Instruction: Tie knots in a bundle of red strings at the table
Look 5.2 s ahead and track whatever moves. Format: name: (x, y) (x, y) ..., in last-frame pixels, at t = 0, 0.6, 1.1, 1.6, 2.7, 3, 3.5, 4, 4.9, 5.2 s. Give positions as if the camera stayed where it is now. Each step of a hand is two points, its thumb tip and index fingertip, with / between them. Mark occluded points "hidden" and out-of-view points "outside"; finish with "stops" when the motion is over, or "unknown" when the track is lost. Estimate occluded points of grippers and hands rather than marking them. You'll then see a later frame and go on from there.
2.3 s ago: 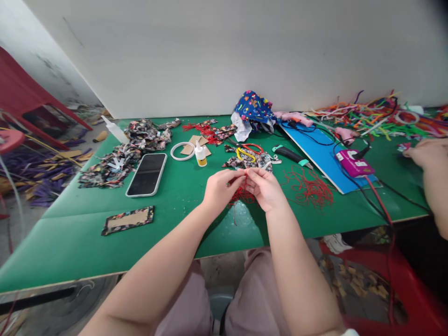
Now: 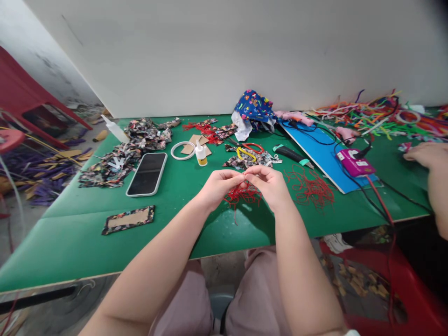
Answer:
left hand: (247, 177)/(246, 182) (240, 167)/(238, 167) (244, 173)/(240, 158) (246, 176)/(242, 162) (246, 175)/(244, 165) (246, 176)/(244, 166) (248, 178)/(247, 167) (248, 179)/(247, 166) (245, 175)/(242, 163) (246, 178)/(243, 163)
right hand: (245, 176)/(245, 174) (257, 164)/(257, 165) (244, 174)/(244, 174) (244, 175)/(243, 177) (245, 174)/(243, 175) (246, 172)/(244, 174) (246, 171)/(246, 172) (247, 171)/(246, 172) (250, 167)/(250, 167) (247, 169)/(246, 170)

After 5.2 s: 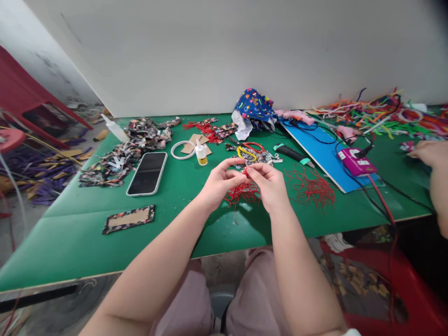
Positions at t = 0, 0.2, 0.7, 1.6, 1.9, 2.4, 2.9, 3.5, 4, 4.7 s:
left hand: (247, 177)/(244, 162) (247, 178)/(245, 163) (247, 176)/(244, 160) (239, 172)/(236, 168) (241, 176)/(244, 173) (245, 177)/(246, 174) (244, 175)/(243, 176) (246, 175)/(242, 178) (243, 176)/(242, 177) (246, 180)/(246, 180)
right hand: (247, 168)/(246, 169) (245, 171)/(244, 172) (244, 171)/(245, 171) (248, 166)/(249, 165) (249, 166)/(249, 166) (246, 167)/(246, 167) (243, 171)/(243, 172) (245, 172)/(244, 173) (246, 176)/(245, 177) (247, 180)/(248, 179)

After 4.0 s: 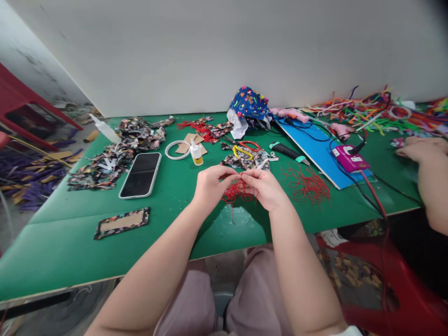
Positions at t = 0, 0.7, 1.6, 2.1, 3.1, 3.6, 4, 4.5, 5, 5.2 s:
left hand: (239, 176)/(238, 176) (241, 179)/(242, 179) (241, 172)/(233, 166) (244, 174)/(235, 164) (245, 175)/(239, 164) (244, 172)/(245, 169) (240, 169)/(240, 171) (245, 172)/(245, 172) stops
right hand: (241, 176)/(241, 176) (243, 179)/(244, 178) (242, 169)/(244, 169) (242, 171)/(243, 169) (243, 169)/(245, 167) (246, 167)/(248, 164) (249, 165)/(252, 155) (242, 169)/(242, 166) (243, 170)/(247, 168) (243, 170)/(248, 169)

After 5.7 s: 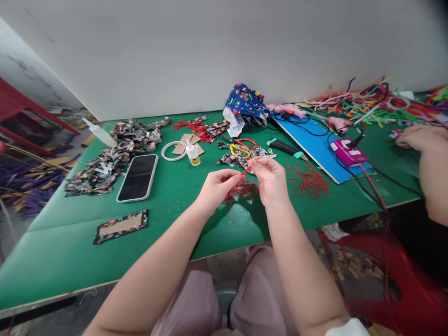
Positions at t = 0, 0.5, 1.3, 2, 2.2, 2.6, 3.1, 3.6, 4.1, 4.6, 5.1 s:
bundle of red strings: (244, 177) (249, 167) (262, 158) (283, 148) (351, 149) (281, 163) (243, 180) (241, 183) (247, 183) (249, 183) (245, 185)
left hand: (245, 175)/(245, 178) (243, 175)/(244, 179) (238, 176)/(242, 169) (234, 169)/(240, 166) (240, 188)/(238, 177) (236, 177)/(235, 181) (241, 163)/(240, 157) (235, 163)/(238, 163) (229, 170)/(231, 173) (251, 181)/(255, 178) (239, 178)/(244, 180)
right hand: (250, 162)/(255, 165) (262, 145)/(268, 151) (263, 138)/(271, 146) (301, 130)/(306, 137) (385, 122)/(382, 136) (297, 142)/(304, 147) (251, 166)/(258, 171) (248, 169)/(253, 173) (257, 160)/(262, 165) (252, 161)/(257, 166) (257, 166)/(261, 169)

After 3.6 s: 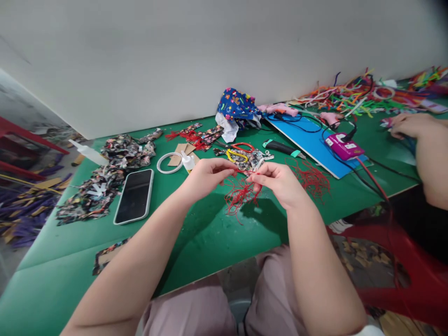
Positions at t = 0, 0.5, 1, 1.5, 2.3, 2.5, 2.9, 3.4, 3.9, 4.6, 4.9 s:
left hand: (235, 171)/(238, 170) (229, 178)/(231, 181) (252, 188)/(256, 184) (240, 186)/(245, 186) (236, 177)/(242, 166) (236, 179)/(241, 174) (226, 187)/(244, 179) (246, 170)/(252, 179) (245, 168)/(244, 172) (241, 164)/(240, 167) (241, 170)/(244, 170)
right hand: (249, 177)/(255, 180) (257, 167)/(263, 170) (253, 169)/(257, 172) (257, 171)/(261, 173) (247, 178)/(253, 180) (261, 168)/(266, 169) (256, 169)/(262, 171) (246, 176)/(252, 178) (237, 183)/(241, 185) (244, 179)/(249, 180) (253, 167)/(256, 169)

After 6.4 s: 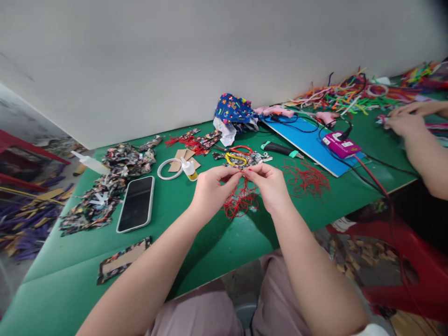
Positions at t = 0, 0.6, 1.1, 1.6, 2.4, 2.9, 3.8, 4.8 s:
left hand: (240, 174)/(242, 174) (239, 184)/(240, 191) (237, 186)/(241, 189) (236, 167)/(236, 169) (242, 174)/(243, 180) (240, 170)/(242, 176) (245, 183)/(239, 203) (246, 188)/(242, 202)
right hand: (242, 171)/(246, 171) (238, 179)/(242, 178) (237, 179)/(237, 182) (255, 164)/(257, 164) (243, 173)/(245, 171) (244, 172)/(245, 171) (241, 183)/(245, 180) (250, 179)/(251, 182)

